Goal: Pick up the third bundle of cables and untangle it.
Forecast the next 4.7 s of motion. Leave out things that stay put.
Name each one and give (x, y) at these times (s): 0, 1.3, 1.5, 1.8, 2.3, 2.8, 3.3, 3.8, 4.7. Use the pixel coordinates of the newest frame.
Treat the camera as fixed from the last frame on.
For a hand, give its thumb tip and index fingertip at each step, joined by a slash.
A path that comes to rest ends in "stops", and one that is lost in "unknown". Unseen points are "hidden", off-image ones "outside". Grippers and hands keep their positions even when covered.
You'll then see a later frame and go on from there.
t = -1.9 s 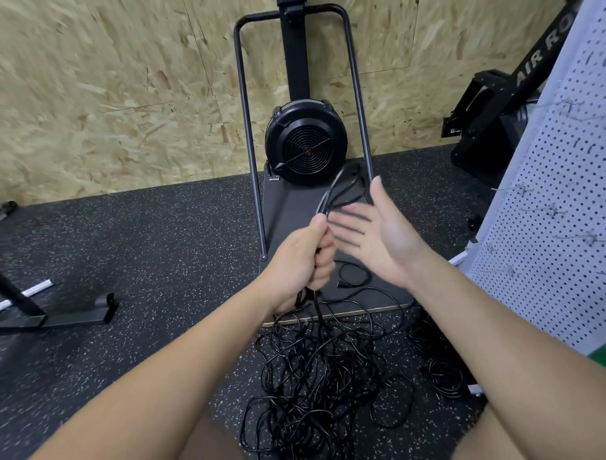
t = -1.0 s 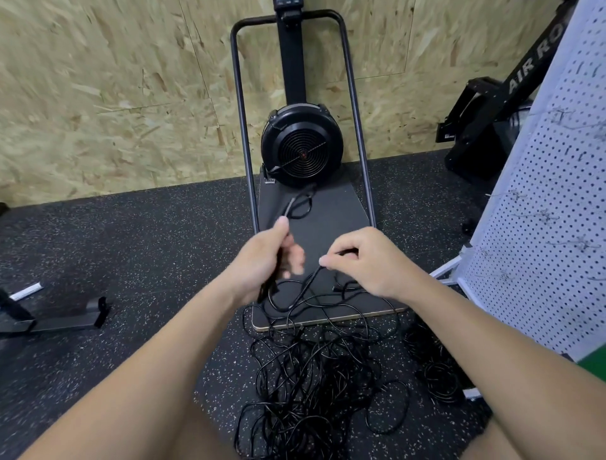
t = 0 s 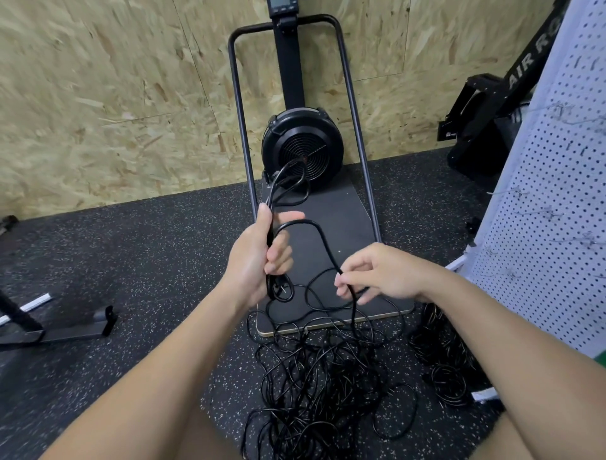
black power cable: (273, 232) (290, 240) (271, 224) (222, 218) (266, 246) (305, 258) (266, 236) (332, 258) (271, 227)
left hand: (267, 205)/(304, 220) (286, 212)/(298, 239) (262, 198)/(276, 223) (212, 197)/(226, 214) (280, 222)/(273, 247) (315, 232)/(315, 260) (263, 210)/(289, 231) (340, 240)/(344, 272) (273, 199)/(282, 216)
right hand: (341, 279)/(343, 291) (327, 244)/(325, 255) (306, 291)/(293, 310) (305, 300)/(307, 323) (321, 249)/(330, 271) (315, 243)/(332, 249) (333, 257)/(331, 268) (357, 219)/(345, 222) (319, 248)/(309, 258)

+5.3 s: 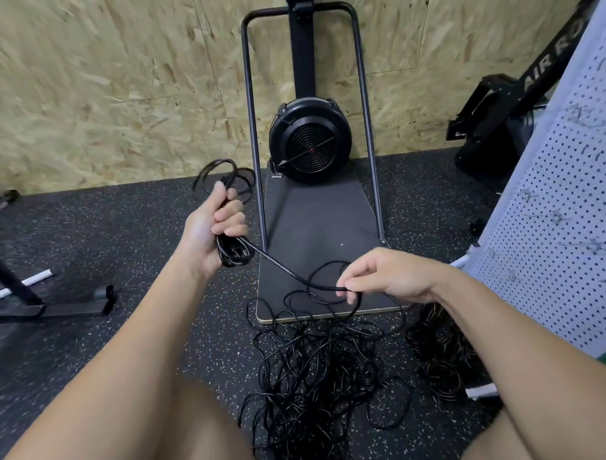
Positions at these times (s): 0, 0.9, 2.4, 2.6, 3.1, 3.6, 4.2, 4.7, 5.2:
black power cable: (228, 213) (295, 232) (312, 236) (293, 223) (249, 210) (311, 247) (263, 217) (313, 241) (329, 252)
left hand: (228, 186)/(235, 198) (315, 216)/(302, 233) (329, 223)/(317, 241) (305, 204)/(295, 225) (256, 185)/(264, 193) (331, 248)/(341, 251) (277, 203)/(273, 206) (334, 242)/(329, 242) (352, 252)/(347, 254)
right hand: (346, 285)/(343, 294) (333, 243)/(336, 249) (347, 242)/(340, 253) (324, 264)/(316, 302) (342, 280)/(343, 301) (337, 240)/(337, 248) (349, 249)/(348, 267) (354, 214)/(342, 233) (357, 215)/(349, 225)

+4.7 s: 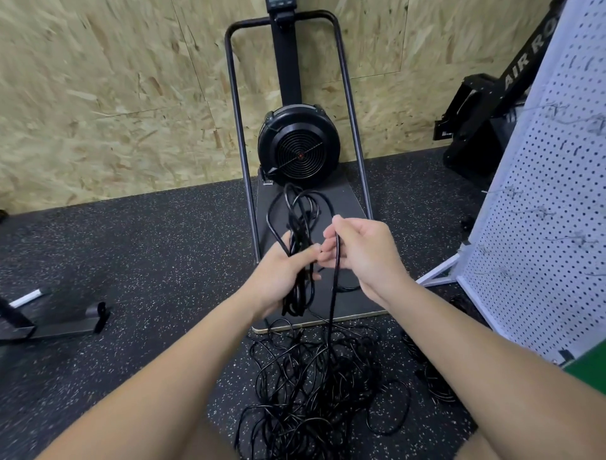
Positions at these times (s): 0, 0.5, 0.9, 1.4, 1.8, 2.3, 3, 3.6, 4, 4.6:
black power cable: (299, 249) (315, 259) (277, 232) (220, 215) (280, 251) (261, 226) (292, 249) (299, 245) (255, 221) (248, 236)
left hand: (320, 249)/(316, 249) (338, 258)/(333, 261) (293, 217)/(284, 230) (233, 198)/(223, 213) (302, 249)/(308, 249) (280, 215)/(269, 224) (316, 248)/(320, 251) (321, 235)/(311, 249) (262, 202)/(266, 212) (271, 233)/(270, 235)
right hand: (339, 220)/(328, 239) (341, 221)/(335, 231) (319, 242)/(305, 275) (319, 285)/(341, 302) (309, 262)/(316, 271) (322, 251)/(330, 277) (330, 222)/(328, 223) (339, 219)/(339, 228) (317, 254)/(307, 290) (331, 253)/(333, 270)

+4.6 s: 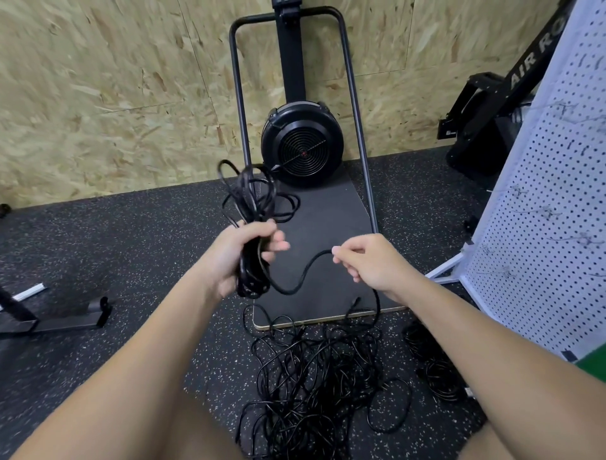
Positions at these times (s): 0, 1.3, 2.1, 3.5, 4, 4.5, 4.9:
black power cable: (253, 232) (290, 245) (267, 216) (298, 246) (265, 231) (336, 269) (314, 253)
left hand: (276, 229)/(275, 231) (314, 251)/(318, 247) (282, 205)/(282, 205) (322, 237)/(309, 256) (293, 226)/(296, 224) (368, 278)/(363, 277) (341, 252)/(332, 264)
right hand: (335, 250)/(337, 267) (330, 231)/(322, 242) (314, 257)/(305, 290) (312, 243)/(360, 257) (353, 218)/(351, 203) (370, 226)/(372, 214) (349, 219)/(354, 209)

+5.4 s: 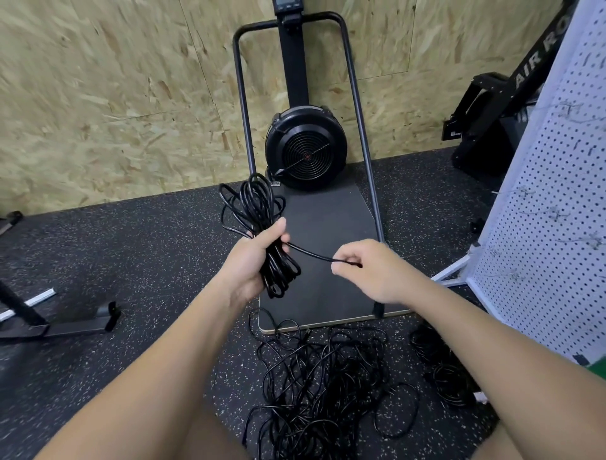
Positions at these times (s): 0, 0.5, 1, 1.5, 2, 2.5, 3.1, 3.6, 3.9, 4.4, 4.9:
black power cable: (267, 235) (267, 246) (280, 264) (305, 275) (322, 296) (314, 253) (287, 247) (312, 280) (345, 313) (348, 296) (316, 243)
left hand: (291, 223)/(284, 234) (287, 232)/(279, 248) (315, 275)/(305, 272) (302, 289)/(295, 280) (318, 302)/(316, 297) (327, 278)/(323, 272) (293, 259)/(280, 248) (307, 282)/(297, 272) (342, 319)/(334, 302) (360, 313)/(344, 285) (343, 246)/(334, 254)
right hand: (333, 265)/(338, 277) (322, 268)/(333, 281) (351, 248)/(355, 249) (315, 258)/(325, 256) (343, 236)/(349, 234) (349, 235)/(352, 242) (321, 270)/(320, 288) (313, 283)/(306, 289) (339, 267)/(343, 262) (359, 263)/(366, 260) (343, 248)/(328, 258)

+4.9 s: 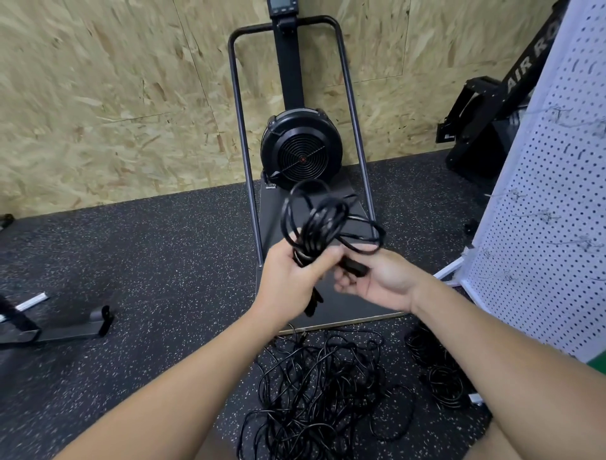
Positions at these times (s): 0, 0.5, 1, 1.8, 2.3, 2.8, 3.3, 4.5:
black power cable: (311, 247) (294, 251) (302, 258) (307, 257) (309, 264) (299, 266) (300, 263) (312, 277)
left hand: (337, 250)/(328, 257) (309, 229)/(302, 257) (292, 218)/(320, 261) (315, 231)/(320, 237) (343, 265)/(326, 244) (315, 248)/(311, 254) (315, 239)/(317, 248) (331, 259)/(333, 257)
right hand: (337, 251)/(323, 262) (347, 261)/(334, 249) (321, 247)/(320, 250) (326, 224)/(331, 247) (327, 237)/(343, 260) (338, 232)/(358, 253) (355, 220)/(351, 232) (334, 240)/(341, 245)

